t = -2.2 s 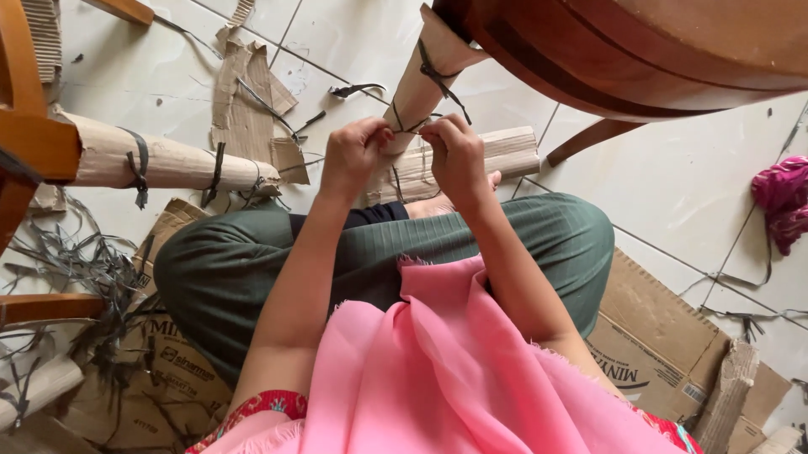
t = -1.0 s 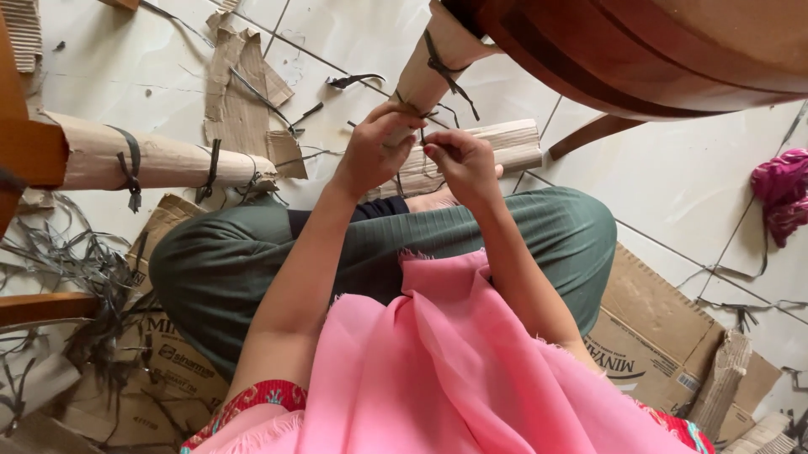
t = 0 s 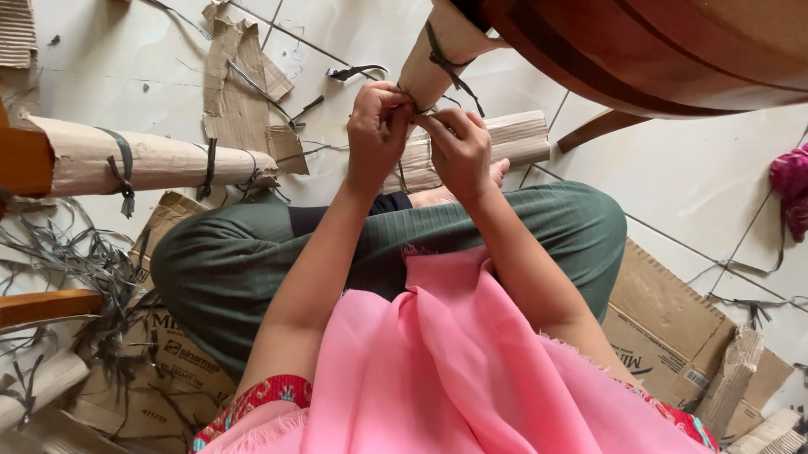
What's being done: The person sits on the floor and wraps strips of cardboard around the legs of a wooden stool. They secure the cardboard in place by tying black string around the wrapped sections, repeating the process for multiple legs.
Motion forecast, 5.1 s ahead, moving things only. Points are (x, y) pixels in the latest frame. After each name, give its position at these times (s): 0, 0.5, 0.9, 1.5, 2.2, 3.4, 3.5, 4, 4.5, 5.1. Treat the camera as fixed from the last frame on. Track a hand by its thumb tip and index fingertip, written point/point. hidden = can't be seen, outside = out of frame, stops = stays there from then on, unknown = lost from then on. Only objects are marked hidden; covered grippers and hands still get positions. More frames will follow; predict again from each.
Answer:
black string: (401, 174) (401, 174) (401, 174) (401, 174) (401, 174) (407, 173) (413, 176) (415, 178) (474, 145) (501, 104)
left hand: (404, 103)/(404, 102) (410, 109)/(407, 100) (413, 112)/(376, 95) (408, 115)/(387, 98) (353, 170)/(348, 159) (411, 192)/(412, 167) (411, 183)/(419, 171) (386, 170)/(391, 163) (373, 152)/(376, 147) (377, 150)/(377, 141)
right hand: (439, 116)/(418, 116) (435, 114)/(415, 110) (429, 113)/(421, 114) (418, 120)/(418, 118) (448, 139)/(447, 137) (412, 146)/(413, 152) (431, 136)/(429, 140) (428, 191)/(427, 164) (476, 145)/(479, 145) (517, 113)/(516, 109)

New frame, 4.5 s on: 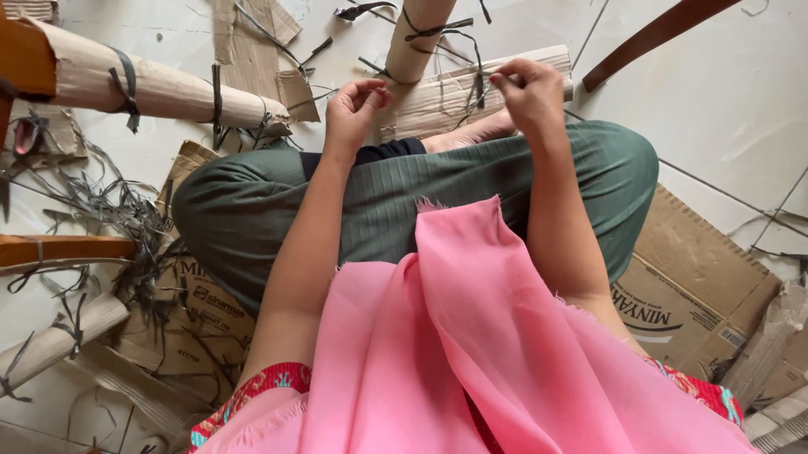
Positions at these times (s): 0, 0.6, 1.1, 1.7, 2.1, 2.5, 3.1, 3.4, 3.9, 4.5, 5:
black string: (486, 78) (515, 29) (509, 49) (450, 40) (437, 39) (430, 55) (417, 80) (418, 81) (415, 76) stops
left hand: (380, 89)/(384, 85) (384, 88)/(385, 80) (380, 87)/(382, 77) (385, 37)/(378, 4) (381, 39)/(389, 32) (373, 79)/(377, 87) (407, 88)/(422, 87) (417, 88)/(426, 83) (416, 87)/(419, 88) (404, 71)/(407, 72) (404, 74)/(406, 70)
right hand: (489, 79)/(492, 79) (533, 39)/(533, 35) (500, 32)/(503, 21) (461, 30)/(448, 22) (450, 29)/(445, 30) (436, 60)/(433, 58) (425, 94)/(427, 102) (422, 93)/(421, 100) (414, 88)/(411, 78) (411, 83)/(407, 86) (412, 83)/(407, 87)

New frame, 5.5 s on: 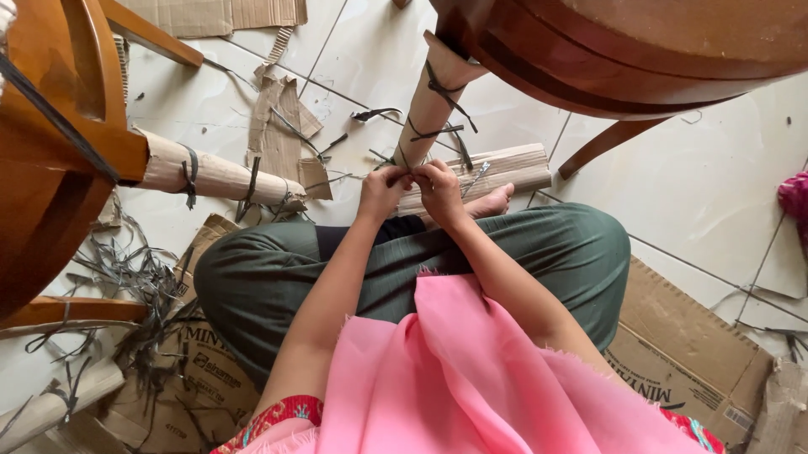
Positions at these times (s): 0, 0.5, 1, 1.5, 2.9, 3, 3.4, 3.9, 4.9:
left hand: (411, 180)/(411, 175) (383, 166)/(396, 166) (391, 171)/(401, 171) (417, 168)/(422, 169) (420, 165)/(422, 166) (418, 165)/(419, 165) (415, 165)/(405, 152) (418, 170)/(405, 149) (411, 169)/(403, 169)
right hand: (414, 173)/(413, 174) (425, 160)/(426, 161) (431, 158)/(430, 157) (431, 166)/(431, 163) (423, 166)/(421, 171) (423, 163)/(421, 168) (424, 159)/(416, 161) (425, 161)/(425, 158) (423, 165)/(419, 166)

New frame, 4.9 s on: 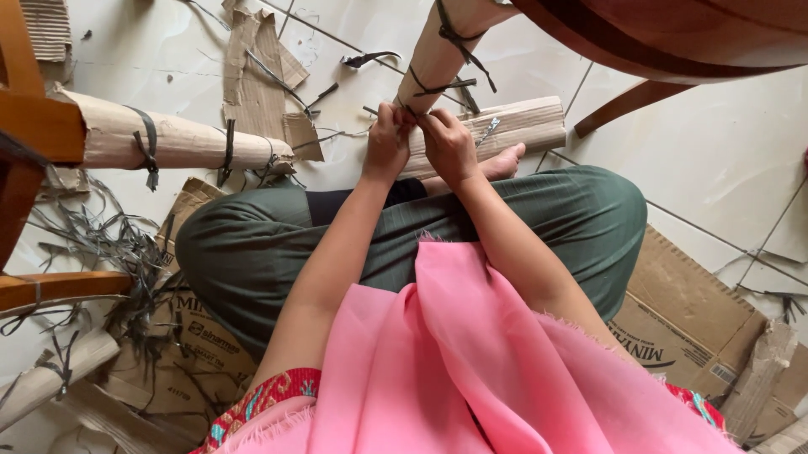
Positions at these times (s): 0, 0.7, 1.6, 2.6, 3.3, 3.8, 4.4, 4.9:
black string: (470, 100) (470, 100) (470, 100) (470, 100) (488, 97) (464, 139) (457, 153) (448, 143)
left hand: (408, 124)/(398, 124) (418, 118)/(393, 111) (410, 126)/(390, 125) (412, 153)/(423, 147) (416, 159)/(427, 152) (439, 158)/(447, 148) (439, 162)/(444, 177) (419, 147)/(428, 150)
right hand: (422, 120)/(417, 121) (424, 118)/(419, 118) (417, 124)/(416, 117) (479, 123)/(480, 118) (493, 105)/(488, 93) (493, 140)/(469, 129) (442, 169)/(436, 136) (469, 140)/(476, 141)

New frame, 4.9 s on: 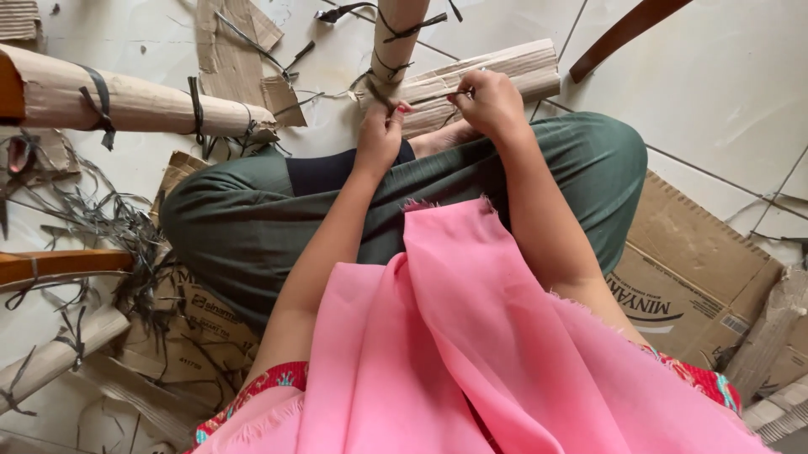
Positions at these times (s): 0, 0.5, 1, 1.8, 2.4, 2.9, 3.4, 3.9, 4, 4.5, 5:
corrugated cardboard sheet: (452, 91) (449, 100) (461, 82) (558, 93) (636, 51) (649, 37) (619, 53) (498, 81) (477, 92) (416, 106) (440, 105)
black string: (427, 100) (419, 94) (423, 88) (493, 111) (580, 74) (599, 57) (585, 50) (490, 56) (465, 66) (410, 78) (430, 139)
left hand: (399, 107)/(409, 110) (390, 109)/(401, 105) (377, 104)/(391, 109) (464, 130)/(476, 124) (618, 89)/(627, 80) (653, 78)/(665, 70) (636, 83)/(639, 69) (519, 54)/(528, 45) (490, 47)/(500, 40) (386, 95)/(410, 78) (441, 93)/(458, 95)
right hand: (452, 97)/(460, 97) (442, 116)/(446, 84) (454, 88)/(461, 79) (544, 94)/(546, 90) (623, 31)/(684, 1) (656, 25)/(663, 4) (598, 29)/(626, 25) (494, 41)/(522, 38) (468, 39)/(496, 25) (419, 70)/(474, 10) (465, 83)/(468, 84)

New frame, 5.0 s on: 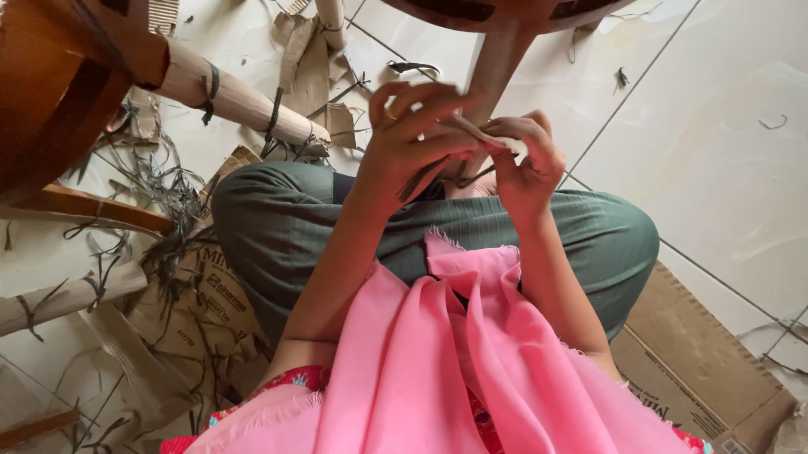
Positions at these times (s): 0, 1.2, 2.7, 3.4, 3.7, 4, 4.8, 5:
corrugated cardboard sheet: (465, 145) (472, 106) (484, 105) stops
black string: (452, 174) (472, 155) (493, 150) (491, 119) (497, 139) (496, 146) (494, 155) (505, 143)
left hand: (467, 135)/(480, 139) (452, 64)/(453, 47) (462, 77)/(449, 71) (460, 131)/(448, 99) (466, 139)/(479, 131) (484, 159)/(495, 132) (470, 141)/(474, 147) (454, 122)/(454, 118)
right hand: (489, 133)/(491, 134) (495, 109)/(540, 94) (533, 153)/(519, 155) (540, 146)/(516, 137) (527, 149)/(513, 125) (515, 141)/(510, 135) (514, 157)/(505, 169) (554, 152)/(548, 160)

